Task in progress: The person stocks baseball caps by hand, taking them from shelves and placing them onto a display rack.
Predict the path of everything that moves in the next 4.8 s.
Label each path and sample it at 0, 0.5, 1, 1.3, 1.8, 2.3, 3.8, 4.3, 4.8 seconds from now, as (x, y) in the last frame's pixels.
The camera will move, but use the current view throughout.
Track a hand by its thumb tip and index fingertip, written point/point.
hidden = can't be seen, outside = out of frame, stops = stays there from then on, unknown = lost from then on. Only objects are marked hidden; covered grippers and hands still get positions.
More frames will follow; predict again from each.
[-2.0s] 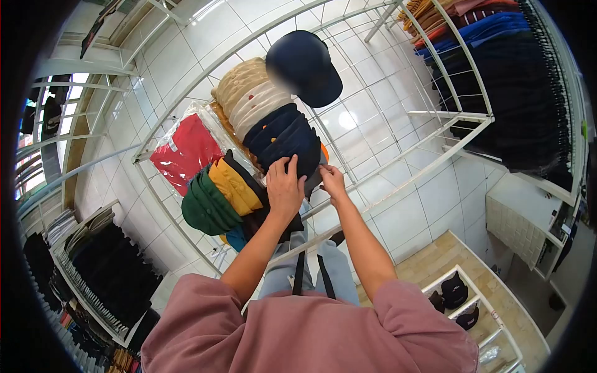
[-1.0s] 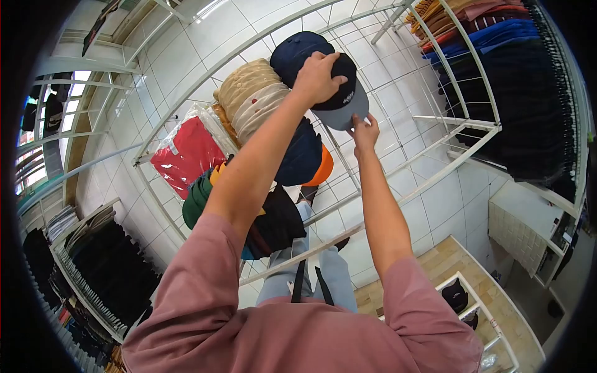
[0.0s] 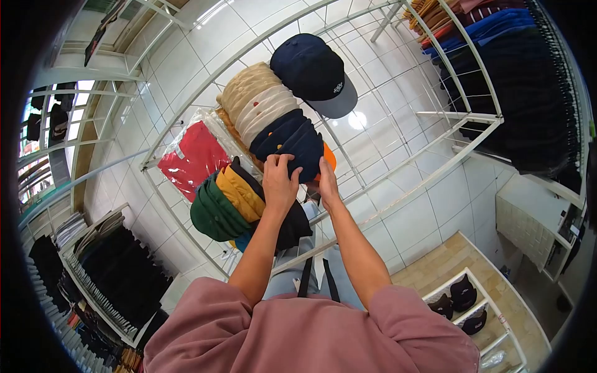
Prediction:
tan cap with navy brim: hidden hidden hidden hidden hidden hidden (440, 333) (429, 222) (358, 106)
left hand: (298, 168)/(290, 159) (304, 180)/(297, 166) (410, 266)/(416, 254) (436, 325)/(444, 319) (397, 369)/(403, 369) outside (445, 350)/(446, 339) (436, 235)/(433, 203) (341, 94)/(335, 74)
right hand: (324, 157)/(317, 156) (341, 168)/(343, 168) (449, 290)/(446, 278) (434, 339)/(435, 329) outside/(389, 368) outside (418, 342)/(418, 339) (430, 254)/(426, 252) (373, 133)/(374, 142)

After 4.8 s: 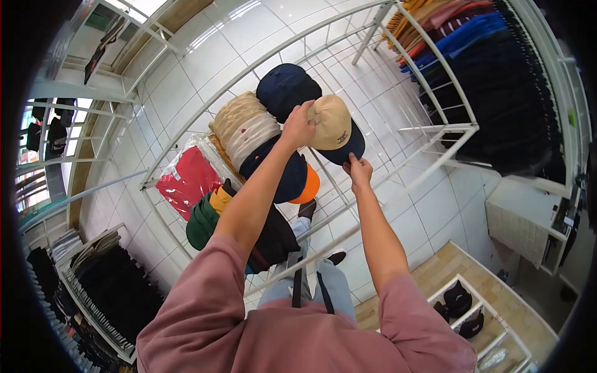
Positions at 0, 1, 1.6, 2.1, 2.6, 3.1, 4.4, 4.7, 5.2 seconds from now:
tan cap with navy brim: (335, 129) (303, 104) (298, 101) stops
black cap with red and white logo: (471, 325) (471, 325) (471, 325) (471, 325) (471, 325) (471, 326) (473, 302) (461, 249) (359, 155)
left hand: (317, 119)/(312, 101) (283, 107)/(281, 89) (380, 241)/(382, 221) (423, 339)/(434, 331) (439, 333)/(447, 332) (472, 318)/(478, 324) (455, 308)/(468, 305) (449, 259)/(456, 232) (355, 148)/(345, 133)
right hand: (351, 152)/(352, 160) (308, 108)/(315, 111) (408, 247)/(407, 238) (423, 345)/(425, 338) (435, 345)/(436, 341) (459, 331)/(460, 332) (467, 317)/(474, 313) (459, 283)/(468, 273) (387, 183)/(391, 174)

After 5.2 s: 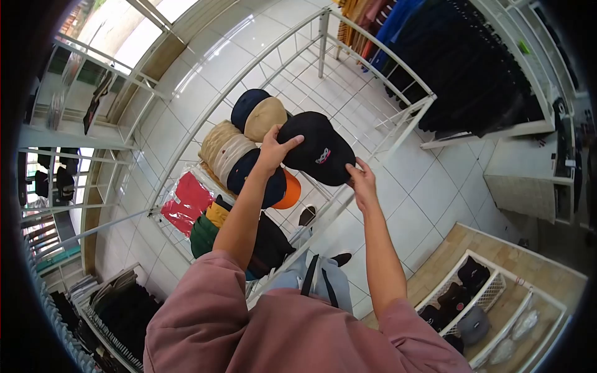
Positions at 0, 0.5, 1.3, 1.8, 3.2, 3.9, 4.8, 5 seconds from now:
black cap with red and white logo: (316, 147) (284, 130) (277, 127) stops
gray cap: (474, 325) (474, 325) (474, 325) (474, 325) (481, 303) (459, 313) (463, 306) (466, 304)
clear plastic stuffing wad: hidden hidden hidden hidden (474, 305) (457, 309) (464, 315) (464, 322)
left hand: (303, 139)/(295, 131) (267, 126)/(266, 117) (378, 206)/(380, 187) (449, 286)/(459, 277) (463, 301)/(467, 294) (453, 308)/(451, 304) (457, 303)/(455, 300) (459, 300)/(457, 297)
right hand: (347, 166)/(353, 158) (287, 143)/(299, 138) (400, 213)/(400, 206) (461, 297)/(461, 292) (467, 314)/(469, 312) (458, 318)/(473, 327) (461, 327)/(477, 334) (466, 336)/(473, 345)

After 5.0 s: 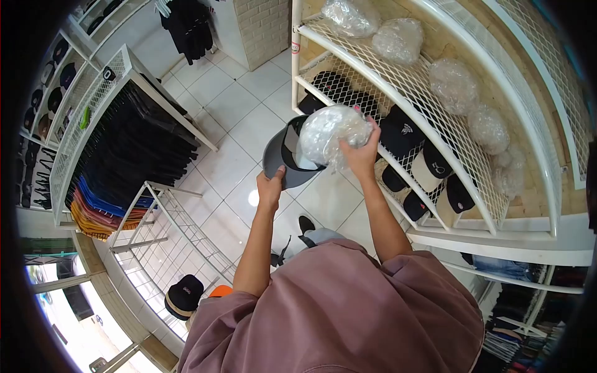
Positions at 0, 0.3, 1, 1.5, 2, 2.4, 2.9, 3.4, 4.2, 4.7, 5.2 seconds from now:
gray cap: (290, 155) (308, 143) (314, 144) (318, 137) (288, 153) (222, 184) (179, 289) (188, 284) (180, 293) stops
clear plastic stuffing wad: (333, 136) (359, 107) (363, 97) (369, 92) (372, 97) stops
left hand: (283, 167)/(284, 167) (293, 160)/(293, 159) (299, 160)/(299, 160) (300, 156)/(302, 157) (287, 167)/(288, 167) (213, 218)/(198, 207) (170, 307)/(168, 301) (178, 294)/(172, 295) (179, 301)/(176, 308) stops
right hand: (339, 141)/(366, 117) (365, 108)/(394, 109) (355, 115)/(361, 100) (355, 107)/(372, 92) (280, 150)/(287, 134) (236, 184)/(230, 187) (186, 270)/(185, 260) (199, 278)/(201, 264) (183, 291)/(184, 283) (186, 289)/(191, 283) (178, 294)/(186, 288)

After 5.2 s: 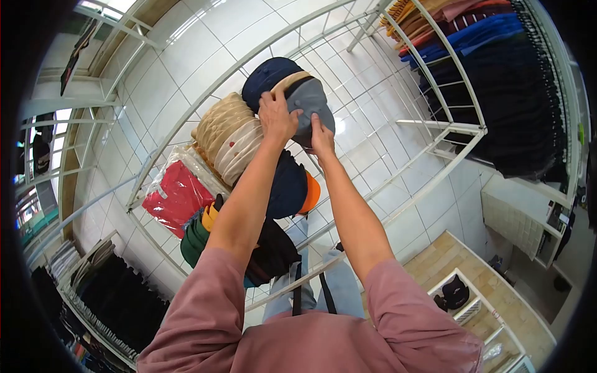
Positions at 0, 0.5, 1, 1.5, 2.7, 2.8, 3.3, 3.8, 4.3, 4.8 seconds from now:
gray cap: (311, 109) (300, 103) stops
black cap with white logo: (421, 358) (421, 358) (421, 358) (421, 358) (428, 363) (426, 357) (420, 357) (424, 349) (423, 347) (435, 338)
left hand: (297, 112)/(281, 89) (334, 165)/(324, 136) (430, 307)/(444, 296) (415, 351)/(424, 349) (424, 356)/(428, 355) (426, 355)/(427, 353) (421, 356)/(419, 354) (426, 347)/(425, 343) (426, 345)/(425, 340) (432, 341)/(432, 339)
right hand: (316, 114)/(316, 119) (378, 195)/(372, 185) (436, 308)/(435, 299) (413, 354)/(411, 348) (420, 368)/(418, 368) (419, 368)/(417, 372) (414, 358)/(416, 370) (415, 368)/outside (423, 359)/(421, 367) (438, 343)/(438, 335)

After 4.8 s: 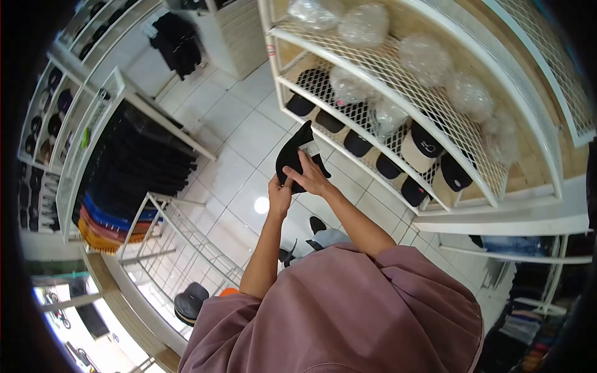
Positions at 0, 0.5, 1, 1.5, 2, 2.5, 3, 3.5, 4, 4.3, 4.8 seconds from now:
black cap with white logo: (298, 159) (216, 195) (175, 289) (194, 294) (191, 300) (194, 299) (194, 299) hidden hidden hidden hidden
black cap with cream brim: (423, 145) (423, 145) (423, 145) (423, 145) (423, 145) (423, 145) (423, 145) (424, 146) (414, 161) (400, 178) (395, 202)
clear plastic stuffing wad: hidden hidden hidden hidden hidden hidden hidden hidden (417, 157) (400, 168) (398, 184)
left hand: (292, 174)/(294, 171) (198, 217)/(186, 216) (168, 306)/(166, 303) (190, 303)/(188, 305) (188, 311)/(184, 316) (211, 265)/(205, 265) (324, 185)/(319, 177) (389, 185)/(389, 174) (402, 174)/(393, 167) (381, 184)/(379, 184) (372, 202)/(372, 198)
right hand: (284, 171)/(301, 149) (229, 187)/(224, 191) (183, 279)/(184, 268) (199, 294)/(199, 283) (188, 300)/(194, 288) (209, 244)/(211, 240) (352, 171)/(350, 167) (420, 162)/(414, 162) (401, 196)/(405, 194) (378, 213)/(383, 203) (390, 195)/(416, 177)

